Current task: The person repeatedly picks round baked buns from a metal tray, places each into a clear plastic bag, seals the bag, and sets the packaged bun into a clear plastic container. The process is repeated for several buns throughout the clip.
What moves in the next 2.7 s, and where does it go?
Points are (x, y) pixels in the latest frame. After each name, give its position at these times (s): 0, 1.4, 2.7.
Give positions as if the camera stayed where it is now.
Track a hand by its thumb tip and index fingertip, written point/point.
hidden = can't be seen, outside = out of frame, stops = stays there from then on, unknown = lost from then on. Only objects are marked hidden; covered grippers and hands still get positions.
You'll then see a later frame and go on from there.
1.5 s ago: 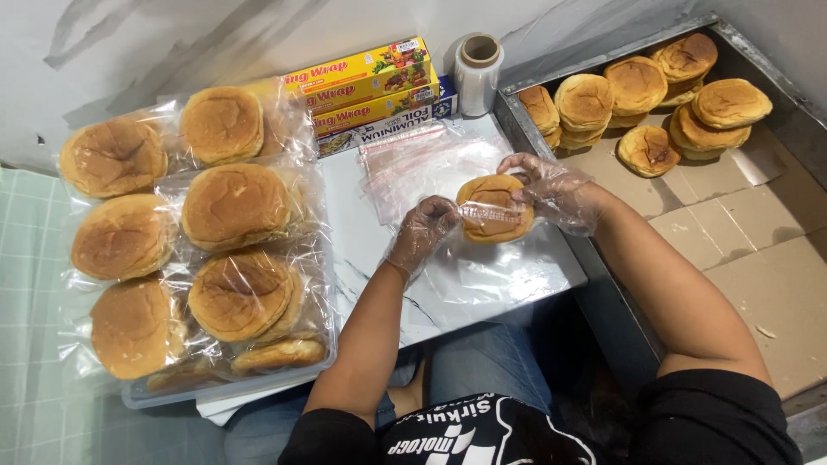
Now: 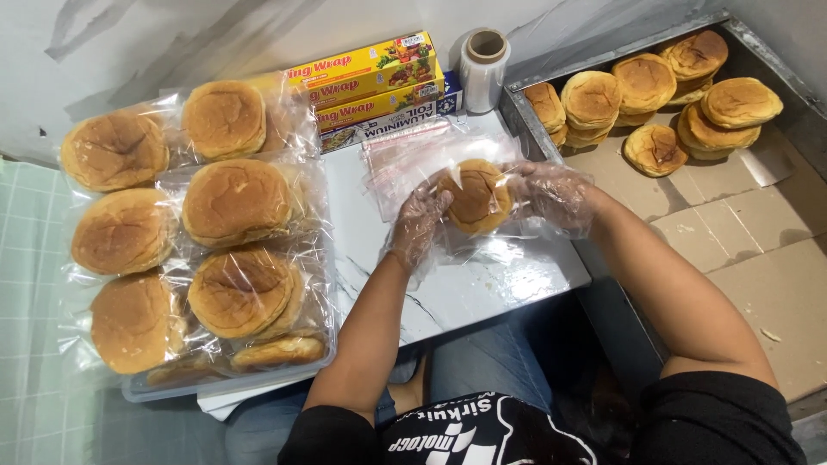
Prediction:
round bun in a clear plastic bag: (474, 196) (493, 169) (468, 202)
left hand: (454, 191)/(445, 167) (472, 217)/(460, 189) (445, 188)/(450, 180)
right hand: (509, 189)/(499, 177) (503, 184)/(499, 169) (525, 156)/(496, 195)

